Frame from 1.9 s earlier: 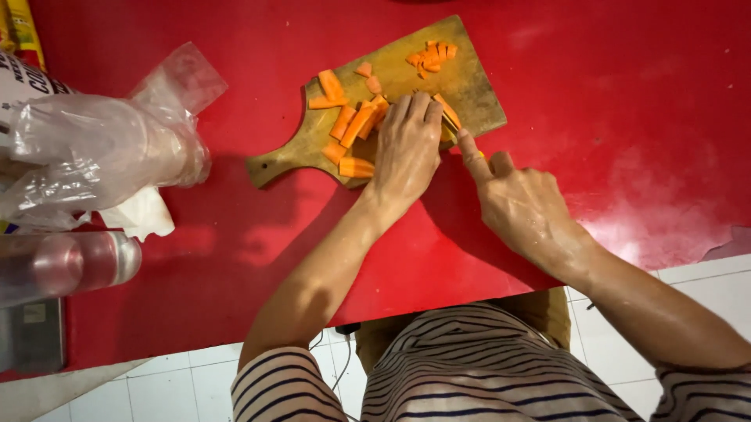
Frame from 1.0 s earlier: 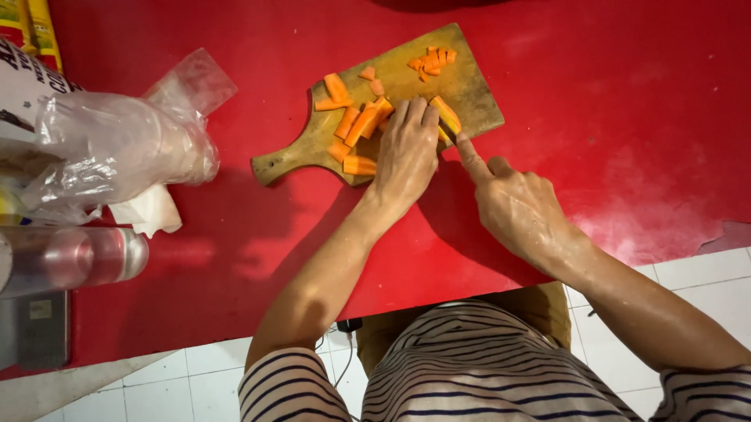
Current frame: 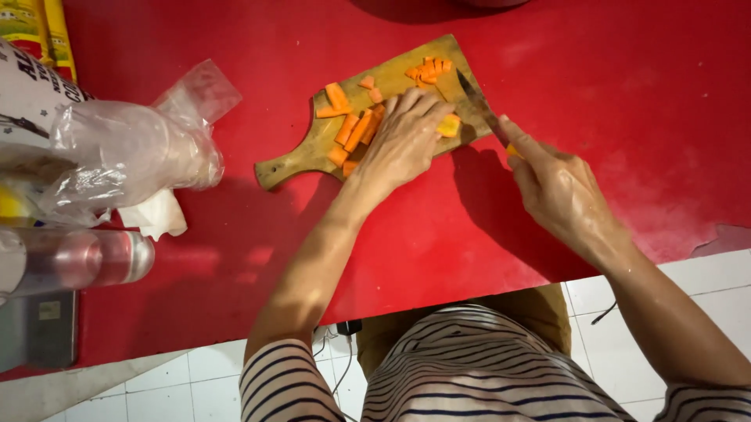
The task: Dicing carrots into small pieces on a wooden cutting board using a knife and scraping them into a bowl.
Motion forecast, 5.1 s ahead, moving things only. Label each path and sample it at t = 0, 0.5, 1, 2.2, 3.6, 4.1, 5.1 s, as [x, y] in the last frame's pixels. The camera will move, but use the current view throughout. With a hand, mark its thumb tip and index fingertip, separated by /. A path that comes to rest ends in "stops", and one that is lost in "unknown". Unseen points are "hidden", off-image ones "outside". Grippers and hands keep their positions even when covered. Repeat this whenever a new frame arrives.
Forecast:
yellow-handled knife: [488, 115] [469, 133] [467, 135] [455, 133] [443, 125] [445, 138] [438, 139]
left hand: [435, 137]/[451, 113] [439, 138]/[432, 117] [442, 133]/[442, 111] [431, 141]/[430, 119] [423, 146]/[420, 129] [421, 142]/[419, 128] [419, 141]/[413, 134]
right hand: [517, 165]/[501, 125] [505, 183]/[483, 141] [504, 190]/[481, 142] [491, 188]/[468, 142] [473, 171]/[455, 132] [482, 186]/[458, 141] [476, 187]/[451, 142]

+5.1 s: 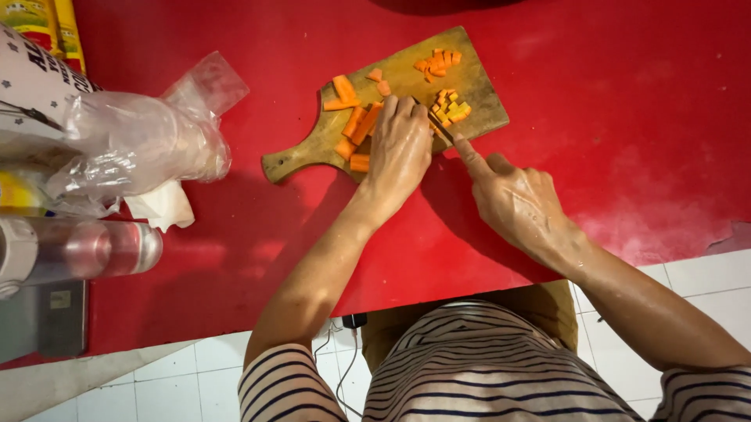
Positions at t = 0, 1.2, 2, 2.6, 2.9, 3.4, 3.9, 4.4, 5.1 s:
wooden cutting board: [401, 108] [400, 109] [398, 133] [347, 41] outside outside [413, 106] [406, 109] [400, 109]
yellow-handled knife: [447, 134] [460, 112] [458, 134] [426, 23] outside outside outside [532, 82] [475, 83]
yellowish carrot piece: [447, 111] [446, 114] [446, 114] [446, 114] outside hidden hidden hidden hidden
small pile of diced carrot: [438, 63] [438, 63] [438, 63] [438, 63] outside hidden hidden hidden hidden
left hand: [427, 136]/[421, 129] [300, 176]/[299, 138] [334, 212]/[309, 170] [275, 160]/[231, 110] [310, 76]/[270, 15] [306, 75]/[265, 12] [328, 192]/[301, 145] [327, 172]/[312, 133] [363, 129]/[357, 103]
right hand: [484, 182]/[460, 137] [490, 139]/[483, 126] [503, 157]/[488, 139] [498, 41]/[469, 10] outside outside outside [569, 103]/[554, 76] [511, 114]/[506, 92]

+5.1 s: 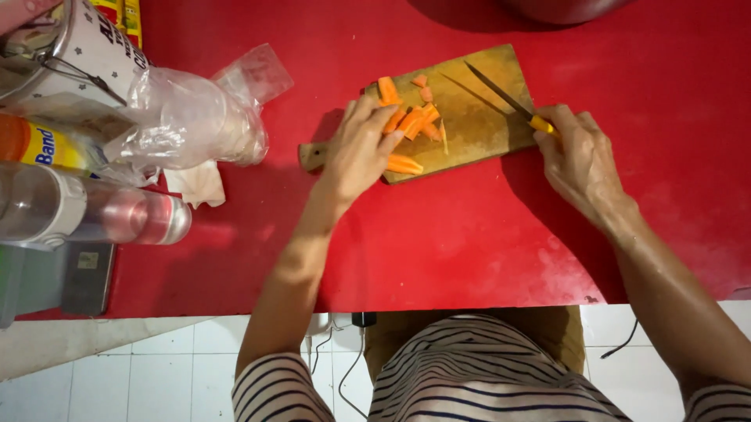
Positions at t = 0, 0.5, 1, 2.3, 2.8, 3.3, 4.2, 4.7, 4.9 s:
yellow-handled knife: [512, 101] [511, 107] [527, 98] [518, 126] [503, 136] [498, 134] [502, 138] [523, 116] [532, 130]
thin orange carrot strip: [405, 124] [411, 121] [487, 134] [486, 124] [484, 130] [484, 131] [492, 129] stops
left hand: [397, 132]/[395, 106] [415, 128]/[415, 120] [478, 133]/[486, 131] [472, 119]/[475, 117] [476, 124]/[476, 124] [469, 126]/[476, 126] [475, 127]/[483, 114] [481, 128]/[491, 117] [488, 131]/[485, 133]
right hand: [543, 135]/[541, 113] [538, 141]/[538, 121] [544, 136]/[545, 115] [544, 165]/[533, 135] [538, 180]/[518, 145] [537, 186]/[514, 142] [529, 191]/[509, 143] [547, 163]/[537, 126] [558, 181]/[544, 139]

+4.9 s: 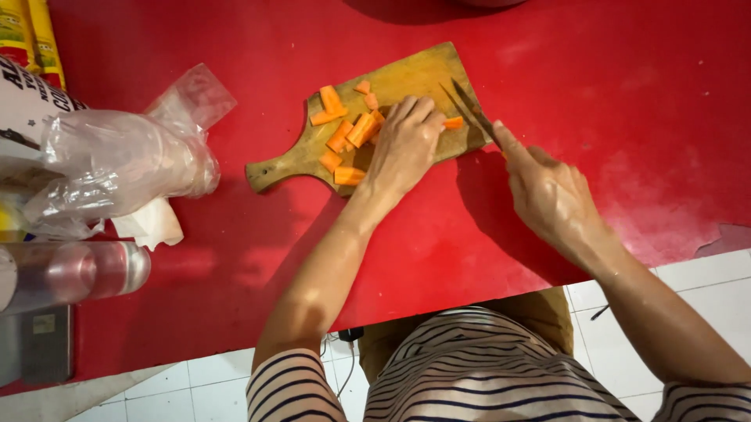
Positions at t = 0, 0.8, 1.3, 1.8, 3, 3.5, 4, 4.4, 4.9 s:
yellow-handled knife: [483, 120] [471, 133] [465, 137] [455, 125] [449, 127] [447, 140] [443, 134] [444, 141] [444, 122]
left hand: [442, 125]/[439, 128] [448, 132]/[452, 118] [442, 134]/[444, 126] [432, 139]/[438, 128] [428, 137]/[429, 127] [428, 136]/[429, 135] [419, 138]/[418, 135] [422, 141]/[419, 140] [359, 100]/[366, 89]
right hand: [516, 168]/[496, 128] [501, 189]/[481, 138] [499, 190]/[477, 143] [486, 186]/[469, 137] [483, 178]/[466, 140] [478, 196]/[457, 145] [478, 184]/[462, 149] [478, 187]/[459, 147] [478, 164]/[462, 123]

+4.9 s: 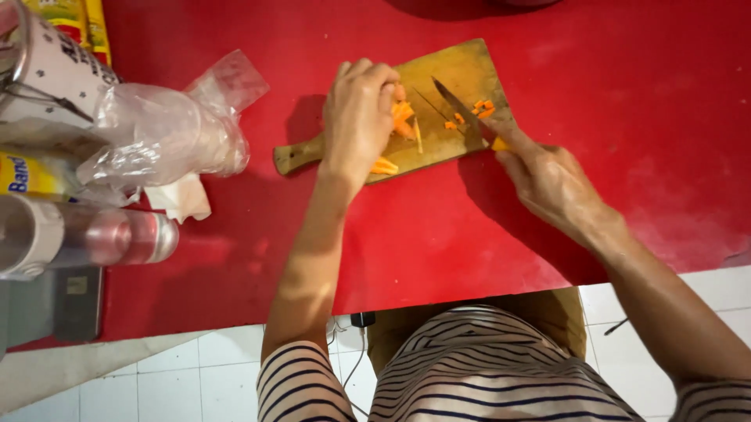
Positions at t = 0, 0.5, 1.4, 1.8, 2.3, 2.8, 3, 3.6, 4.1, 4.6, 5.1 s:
yellow-handled knife: [472, 117] [486, 116] [490, 134] [485, 132] [476, 144] [472, 142] [470, 145] [465, 139] [467, 139] [468, 138] [501, 122]
thick orange carrot piece: hidden [393, 112] [446, 134] [454, 134] [455, 139] [457, 138] [455, 140] [456, 131] [458, 130] [458, 129] [454, 121]
left hand: [390, 91]/[398, 81] [392, 124]/[395, 103] [449, 134]/[448, 114] [459, 151]/[453, 117] [451, 138]/[451, 129] [453, 134]/[456, 120] [453, 132]/[455, 118] [444, 131]/[441, 134] [445, 131]/[447, 119] [450, 132]/[451, 114] [476, 142]/[469, 128]
right hand: [503, 160]/[490, 119] [526, 133]/[519, 110] [523, 162]/[536, 155] [527, 178]/[508, 140] [516, 204]/[490, 150] [510, 199]/[487, 152] [505, 202]/[483, 152] [504, 196]/[480, 150] [510, 191]/[480, 146] [495, 186]/[478, 148] [528, 171]/[516, 131]

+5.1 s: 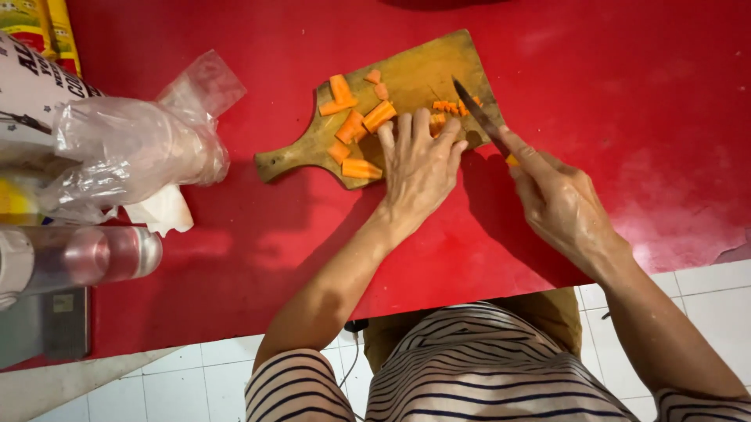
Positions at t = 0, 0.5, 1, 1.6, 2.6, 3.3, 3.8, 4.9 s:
yellow-handled knife: [486, 122] [472, 140] [467, 141] [458, 146] [447, 145] [443, 145] [441, 146] [436, 149]
left hand: [461, 143]/[453, 129] [438, 145]/[432, 132] [443, 141]/[434, 125] [437, 142]/[434, 127] [432, 146]/[427, 137] [427, 149]/[421, 140] [428, 149]/[421, 143] [424, 148]/[415, 150]
right hand: [515, 172]/[501, 131] [510, 191]/[489, 154] [502, 201]/[479, 152] [492, 211]/[467, 157] [482, 202]/[458, 154] [477, 200]/[456, 153] [477, 206]/[452, 158] [471, 206]/[449, 157]

